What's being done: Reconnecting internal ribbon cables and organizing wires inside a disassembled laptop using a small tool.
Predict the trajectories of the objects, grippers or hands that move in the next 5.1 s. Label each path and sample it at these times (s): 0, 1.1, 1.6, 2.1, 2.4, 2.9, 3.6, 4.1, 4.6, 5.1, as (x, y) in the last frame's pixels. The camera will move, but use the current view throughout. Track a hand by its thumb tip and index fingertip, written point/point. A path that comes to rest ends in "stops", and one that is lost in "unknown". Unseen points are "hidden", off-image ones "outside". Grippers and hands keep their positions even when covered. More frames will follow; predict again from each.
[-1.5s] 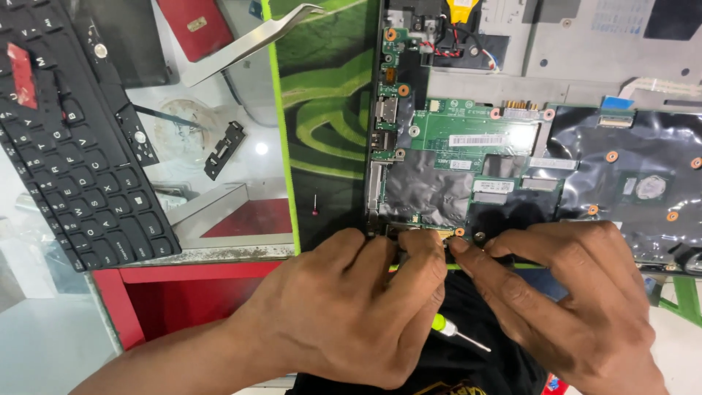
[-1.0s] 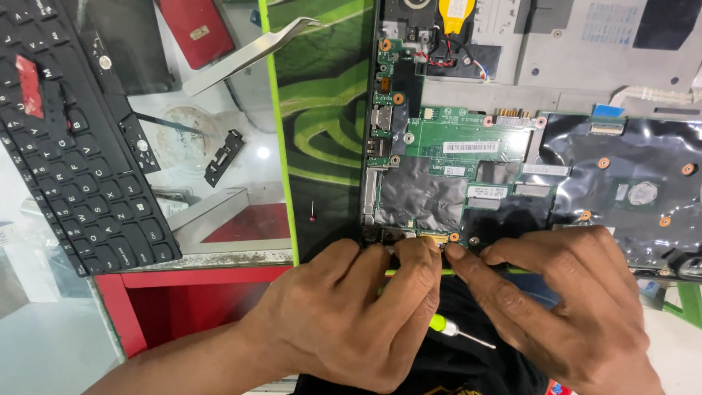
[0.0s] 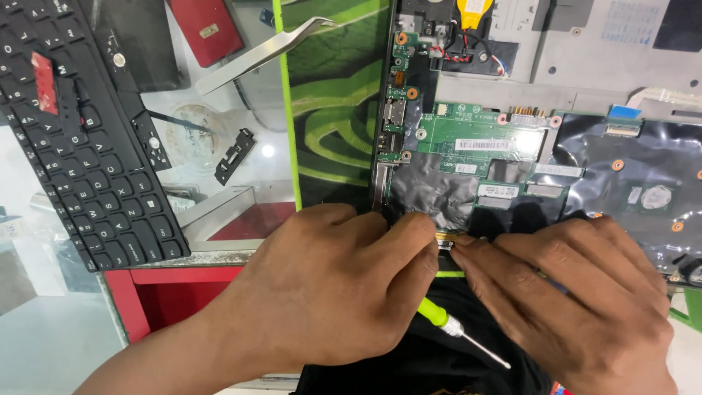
green-handled screwdriver: (439, 317) (459, 314) (455, 306) (412, 298) (405, 325) (414, 324) (358, 150) (377, 143) (374, 139) (376, 124)
left hand: (415, 247)/(406, 260) (427, 241)/(410, 277) (418, 243)/(407, 264) (374, 236)/(407, 223) (397, 268)/(387, 268) (410, 258)/(400, 261) (359, 185)/(351, 155) (367, 181)/(361, 147) (364, 178)/(359, 144) (364, 169)/(360, 138)
right hand: (455, 251)/(472, 255) (458, 254)/(479, 250) (451, 253)/(468, 238) (455, 253)/(467, 239) (459, 274)/(458, 240) (465, 281)/(462, 249) outside outside outside outside

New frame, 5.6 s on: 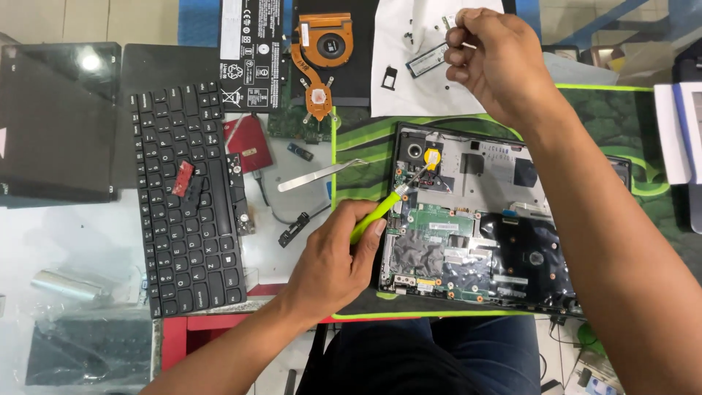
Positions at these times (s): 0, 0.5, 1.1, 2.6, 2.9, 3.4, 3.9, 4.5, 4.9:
green-handled screwdriver: (386, 205) (410, 205) (446, 286) (381, 294) (382, 282) (392, 286) (401, 290) (384, 274) (392, 270)
left hand: (379, 231)/(378, 217) (388, 229)/(392, 201) (422, 313)/(416, 279) (370, 305)/(363, 297) (383, 293)/(353, 314) (369, 296)/(379, 313) (384, 304)/(407, 289) (341, 305)/(387, 285) (340, 311)/(353, 294)
right hand: (464, 22)/(462, 33) (496, 191)/(499, 214) (477, 254)/(464, 260) (418, 260)/(417, 251) (413, 274)/(412, 269) (410, 274)/(416, 272) (416, 273)/(410, 267) (416, 270)/(409, 267) (407, 275)/(404, 264)

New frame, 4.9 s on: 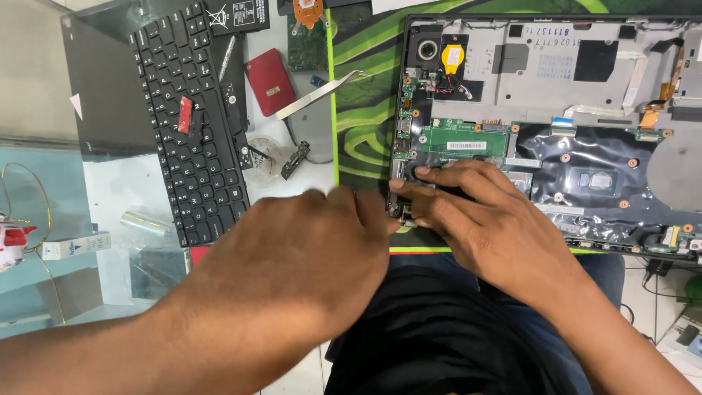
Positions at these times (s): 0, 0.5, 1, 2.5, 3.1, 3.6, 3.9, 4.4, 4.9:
green-handled screwdriver: (384, 205) (388, 198) (393, 188) hidden hidden hidden hidden hidden hidden
left hand: (339, 250)/(356, 233) (362, 243)/(376, 241) (380, 199)/(361, 219) (377, 144)/(360, 170) (367, 163)/(376, 197) (355, 180)/(452, 139) (396, 157)/(434, 175) (384, 153)/(418, 158) (354, 181)/(389, 194)
right hand: (421, 213)/(416, 201) (432, 217)/(433, 211) (460, 192)/(445, 195) (489, 200)/(446, 128) (475, 196)/(444, 130) (452, 152)/(466, 161) (437, 162)/(452, 181) (495, 146)/(502, 137) (660, 130)/(663, 122)

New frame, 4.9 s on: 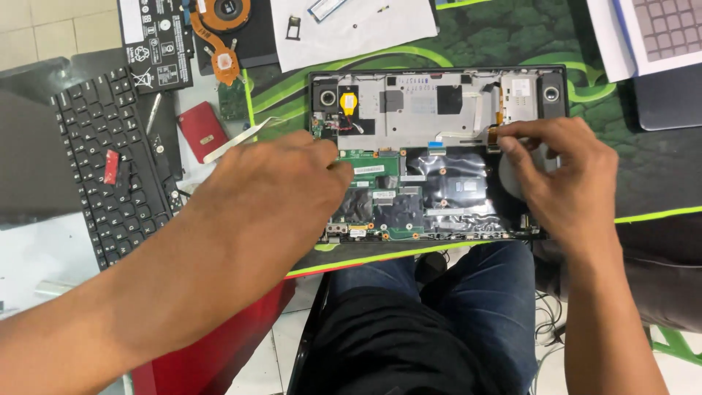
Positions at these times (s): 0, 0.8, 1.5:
left hand: (276, 202)/(309, 210) (260, 216)/(270, 223) (551, 355)/(523, 343)
right hand: (501, 140)/(501, 134) (445, 141)/(441, 137) (452, 149)/(446, 144)

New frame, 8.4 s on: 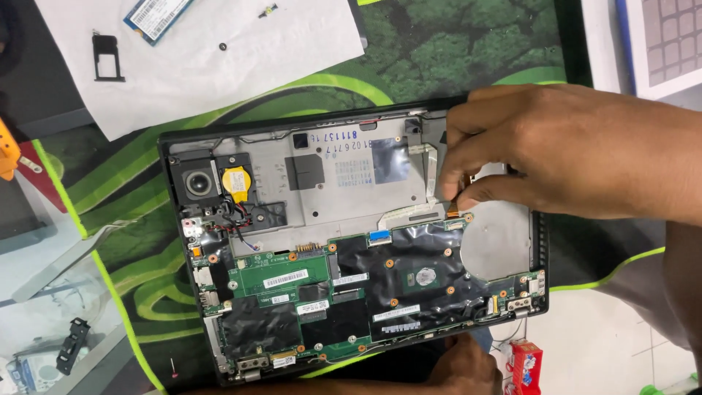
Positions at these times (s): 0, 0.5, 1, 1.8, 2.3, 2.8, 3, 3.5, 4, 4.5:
right hand: (462, 201)/(453, 204) (470, 184)/(449, 191) (478, 235)/(479, 228) (459, 243)/(461, 224) (464, 239)/(463, 221) (467, 222)/(481, 203) (466, 214)/(453, 199) (459, 229)/(454, 220) (461, 228)/(454, 218) (462, 213)/(441, 196)

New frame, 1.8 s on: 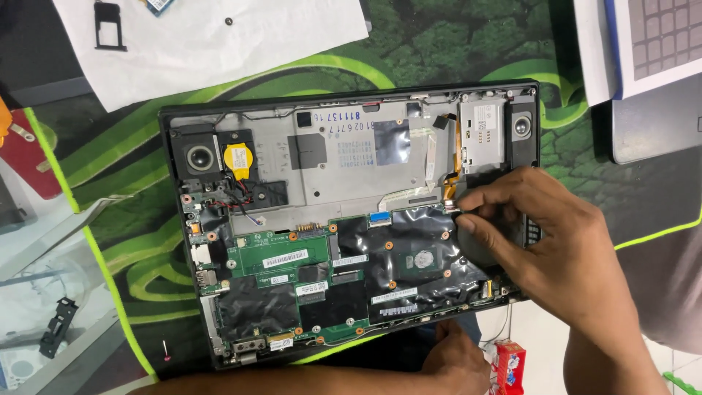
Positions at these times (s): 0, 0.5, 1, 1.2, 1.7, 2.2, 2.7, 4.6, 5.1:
right hand: (463, 227)/(465, 208) (468, 223)/(467, 205) (471, 206)/(484, 188) (472, 196)/(459, 182) (464, 212)/(458, 204) (465, 211)/(458, 202) (467, 196)/(447, 180) (458, 196)/(454, 178) (460, 202)/(451, 188)

